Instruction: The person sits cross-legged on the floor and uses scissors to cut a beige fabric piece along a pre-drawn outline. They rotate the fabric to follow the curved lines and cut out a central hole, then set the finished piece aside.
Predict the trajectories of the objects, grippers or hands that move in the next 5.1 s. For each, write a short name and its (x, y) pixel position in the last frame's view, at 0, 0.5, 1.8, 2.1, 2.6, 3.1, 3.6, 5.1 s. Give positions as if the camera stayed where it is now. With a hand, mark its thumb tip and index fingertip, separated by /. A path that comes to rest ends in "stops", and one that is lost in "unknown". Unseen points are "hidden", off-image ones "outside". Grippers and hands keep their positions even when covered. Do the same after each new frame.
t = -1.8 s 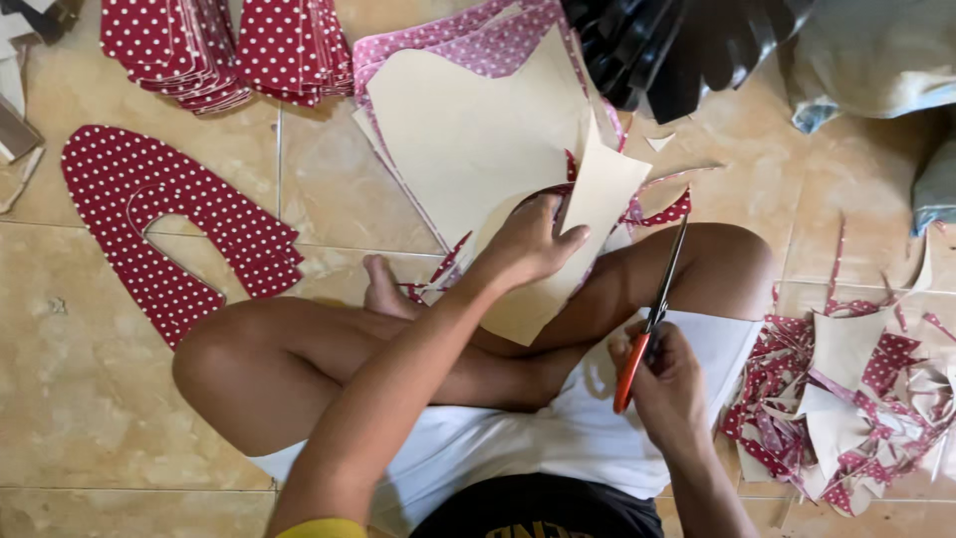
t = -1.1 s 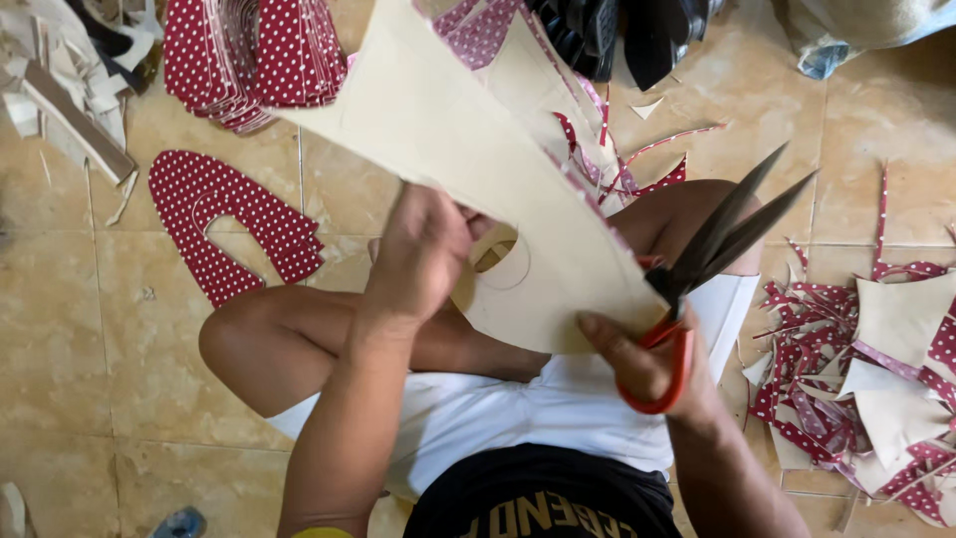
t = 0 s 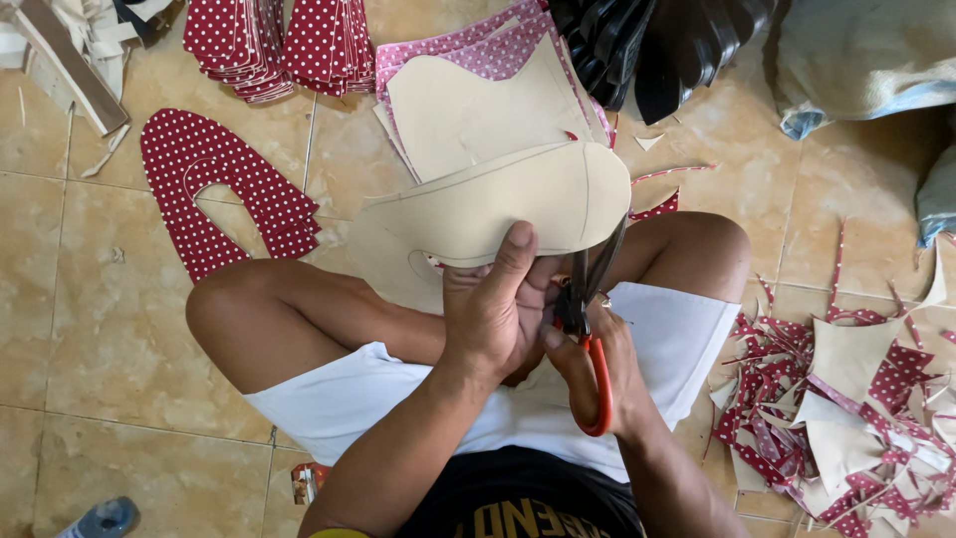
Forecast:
orange-handled scissors: (577, 311) (587, 311) (565, 351) (567, 352) (573, 339) (589, 330) (588, 312) (604, 331)
beige shoe-upper piece with red dotted face: (485, 217) (496, 216) (454, 174) (453, 166) (488, 183) (510, 178) (493, 194) (514, 269)
left hand: (519, 235)/(518, 203) (527, 241)/(532, 214) (522, 243)/(513, 204) (524, 250)/(514, 198) (535, 265)/(520, 192) (553, 269)/(531, 191) (539, 263)/(537, 228) (506, 276)/(504, 278)
right hand: (553, 336)/(554, 308) (563, 345)/(560, 350) (545, 364)/(545, 347) (548, 369)/(554, 377) (560, 362)/(562, 373) (550, 347)/(561, 346) (565, 333)/(562, 346) (586, 355)/(583, 344)

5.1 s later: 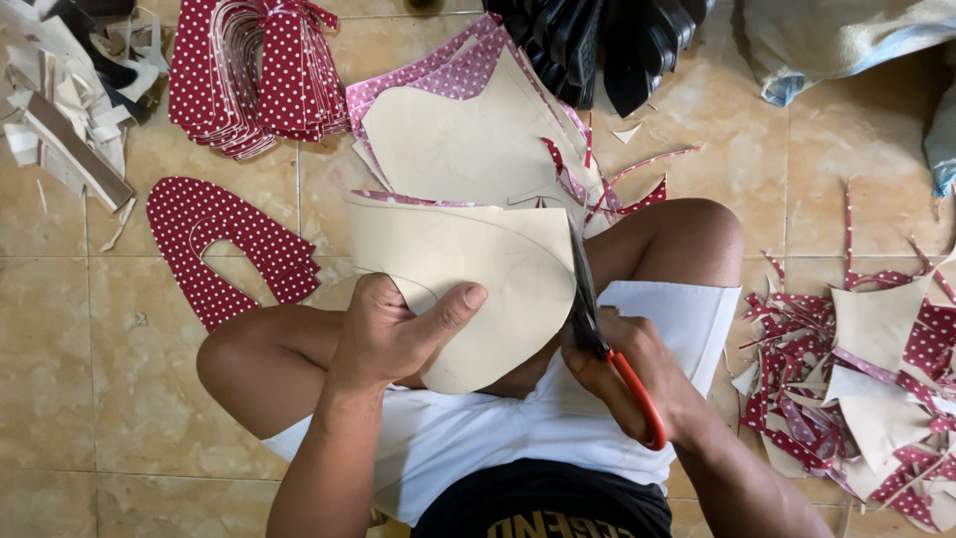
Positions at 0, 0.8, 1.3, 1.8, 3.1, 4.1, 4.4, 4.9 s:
orange-handled scissors: (593, 332) (586, 362) (589, 356) (581, 357) (553, 332) (547, 330) (587, 343) (590, 347)
beige shoe-upper piece with red dotted face: (485, 284) (459, 295) (466, 296) (461, 260) (480, 240) (484, 281) (474, 296) (484, 307)
left hand: (477, 292)/(478, 293) (471, 297)/(466, 289) (492, 317)/(481, 301) (484, 297)/(482, 276) (500, 278)/(387, 206) (505, 298)/(484, 259) (485, 317)/(490, 288) (495, 322)/(499, 287)
right hand: (577, 358)/(575, 347) (580, 381)/(593, 377) (584, 386)/(595, 376) (576, 386)/(592, 385) (540, 349)/(550, 380) (536, 350)/(544, 377) (575, 366)/(561, 335) (582, 377)/(576, 347)

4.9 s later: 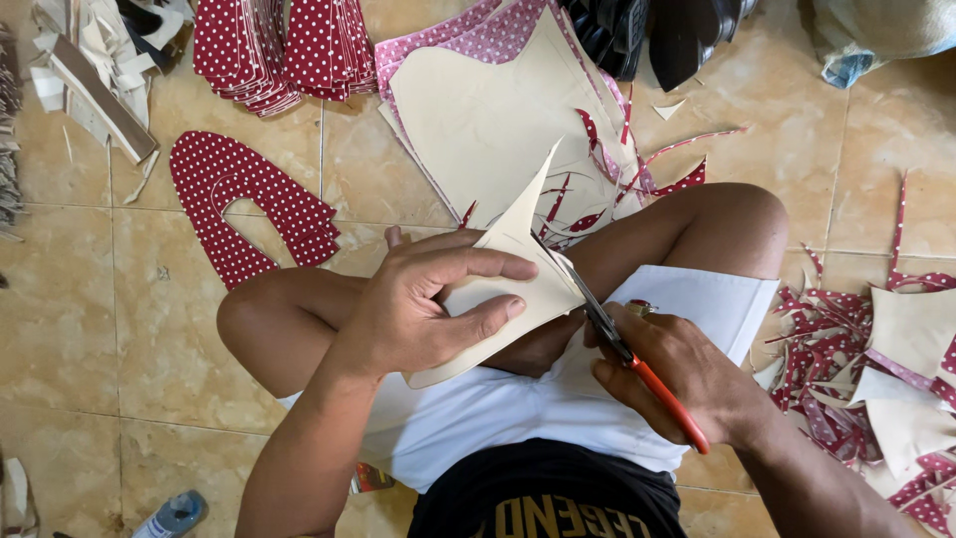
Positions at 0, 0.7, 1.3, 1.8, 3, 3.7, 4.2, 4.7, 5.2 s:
orange-handled scissors: (614, 341) (608, 347) (697, 271) (575, 345) (570, 313) (559, 275) (553, 269) (572, 283) (575, 271)
beige shoe-upper piece with red dotted face: (508, 291) (515, 319) (539, 264) (459, 211) (497, 158) (521, 167) (520, 192) (526, 238) (519, 238)
left hand: (518, 308)/(525, 272) (535, 340)/(545, 314) (551, 317)/(502, 224) (494, 255)/(470, 189) (516, 271)/(485, 197) (524, 277)/(503, 183) (499, 240)/(489, 194) (519, 303)/(515, 206) (506, 281)/(491, 228)
right hand: (603, 370)/(599, 339) (599, 371)/(605, 347) (604, 297)/(591, 288) (551, 367)/(548, 339) (541, 350)/(547, 334) (542, 388)/(545, 349) (557, 392)/(556, 376) (575, 383)/(577, 380) (556, 358)/(557, 377)

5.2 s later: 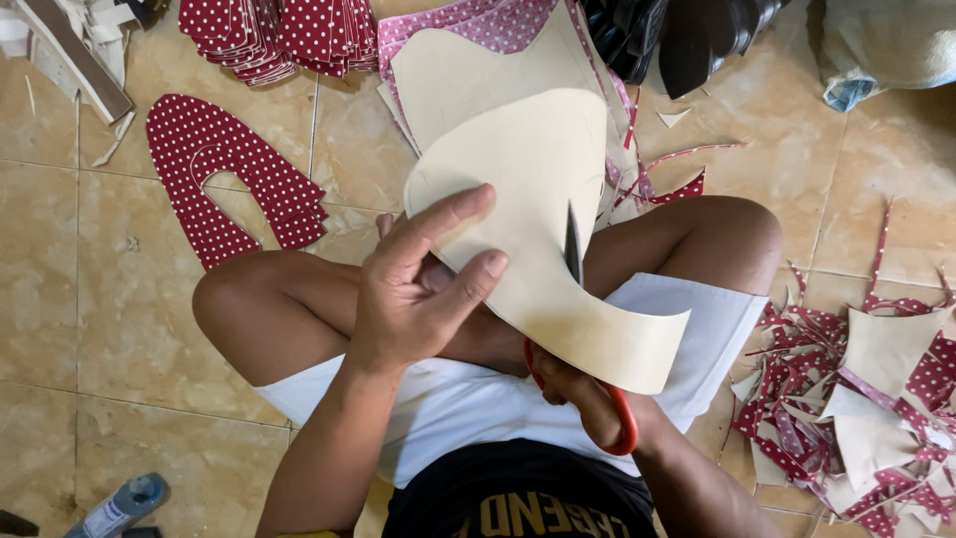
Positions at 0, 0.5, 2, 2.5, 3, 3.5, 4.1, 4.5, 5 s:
orange-handled scissors: (574, 266) (577, 263) (545, 289) (552, 282) (550, 275) (540, 269) (564, 249) (578, 250) (572, 293)
beige shoe-upper piece with red dotted face: (523, 232) (522, 247) (507, 312) (525, 310) (522, 309) (501, 309) (532, 320) (537, 345) (531, 354)
left hand: (506, 276)/(493, 218) (521, 303)/(500, 235) (487, 272)/(480, 197) (506, 298)/(488, 209) (492, 269)/(471, 210) (486, 266)/(439, 188) (516, 272)/(469, 195) (529, 257)/(492, 186) (461, 235)/(415, 175)
right hand: (548, 354)/(548, 373) (543, 349)/(540, 358) (571, 390)/(551, 352) (553, 373)/(532, 336) (542, 359)/(527, 333) (523, 337)/(513, 323) (535, 323)/(523, 320) (544, 345)/(531, 351) (576, 328)/(554, 344)

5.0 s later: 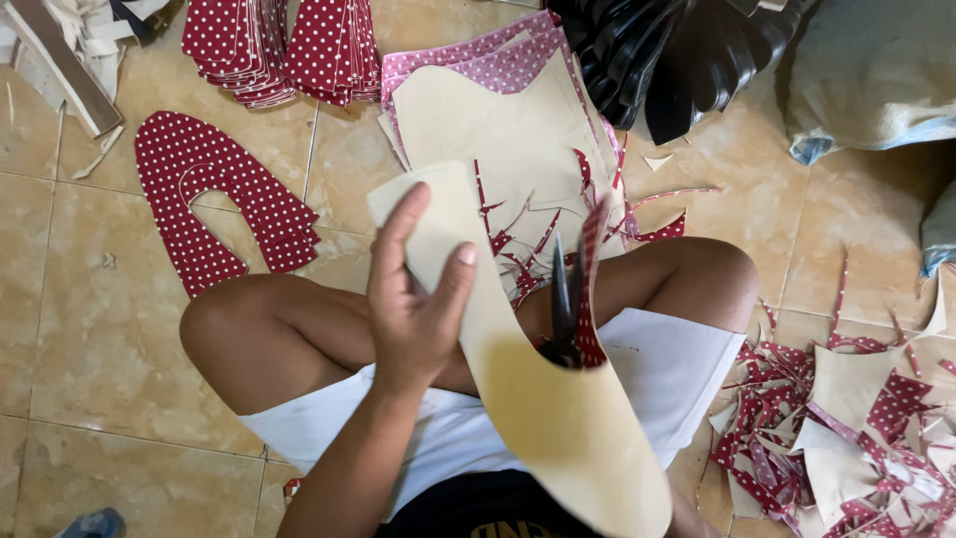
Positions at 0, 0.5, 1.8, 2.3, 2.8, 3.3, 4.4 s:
orange-handled scissors: (565, 321) (591, 307) (534, 342) (572, 360) (579, 367) (684, 429) (678, 488)
beige shoe-upper piece with red dotted face: (530, 381) (579, 388) (203, 156) stops
beige fabric sheet with pink dotted layer: (497, 138) (497, 138) (497, 138) (497, 138) (515, 161) (638, 155) (766, 324)
left hand: (469, 262)/(426, 203) (548, 444)/(561, 336) (465, 157)/(411, 126) (429, 150)/(384, 149) (470, 195)/(459, 186) (561, 248)/(560, 204) (640, 377)/(635, 322)
right hand: (568, 356)/(545, 370) (568, 346)/(547, 372) (511, 357)/(529, 362) (549, 368)/(552, 385) (556, 375)/(561, 386) (654, 429)/(641, 434) (671, 509)/(670, 522)

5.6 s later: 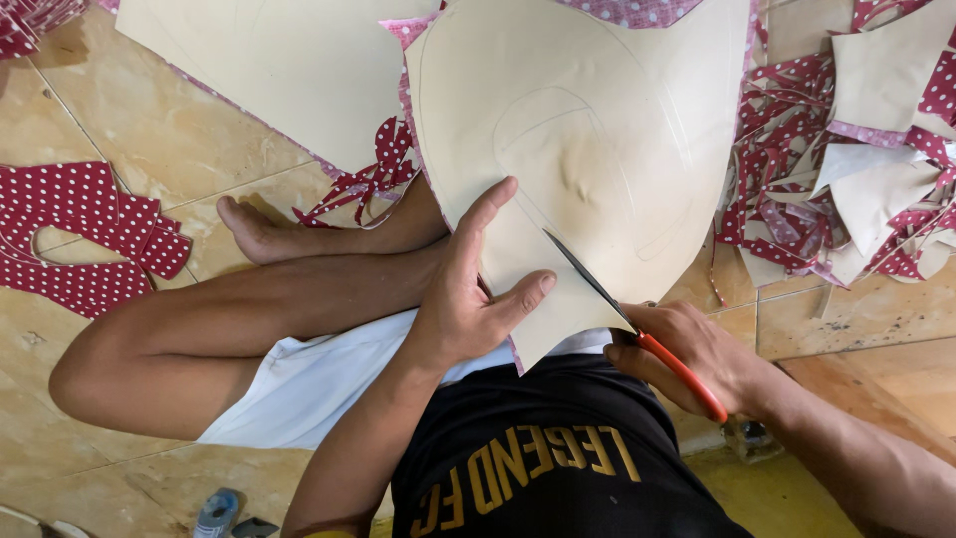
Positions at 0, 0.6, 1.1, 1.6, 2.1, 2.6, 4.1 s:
orange-handled scissors: (635, 329) (612, 303) (569, 273) (555, 258) (537, 227) (569, 302) (594, 235)
beige fabric sheet with pink dotted layer: (575, 157) (569, 160) (569, 177) (572, 189) (547, 183) (547, 147) (589, 157)
left hand: (550, 284)/(508, 190) (549, 288)/(502, 195) (514, 253)/(480, 153) (509, 226)/(491, 143) (492, 244)/(453, 159) (521, 291)/(471, 198) (534, 239)/(520, 220)
right hand: (611, 350)/(625, 352) (609, 364)/(587, 302) (586, 350)/(578, 325) (659, 417)/(591, 380) (573, 332)/(566, 343) (546, 324)/(556, 351) (590, 317)/(574, 309)

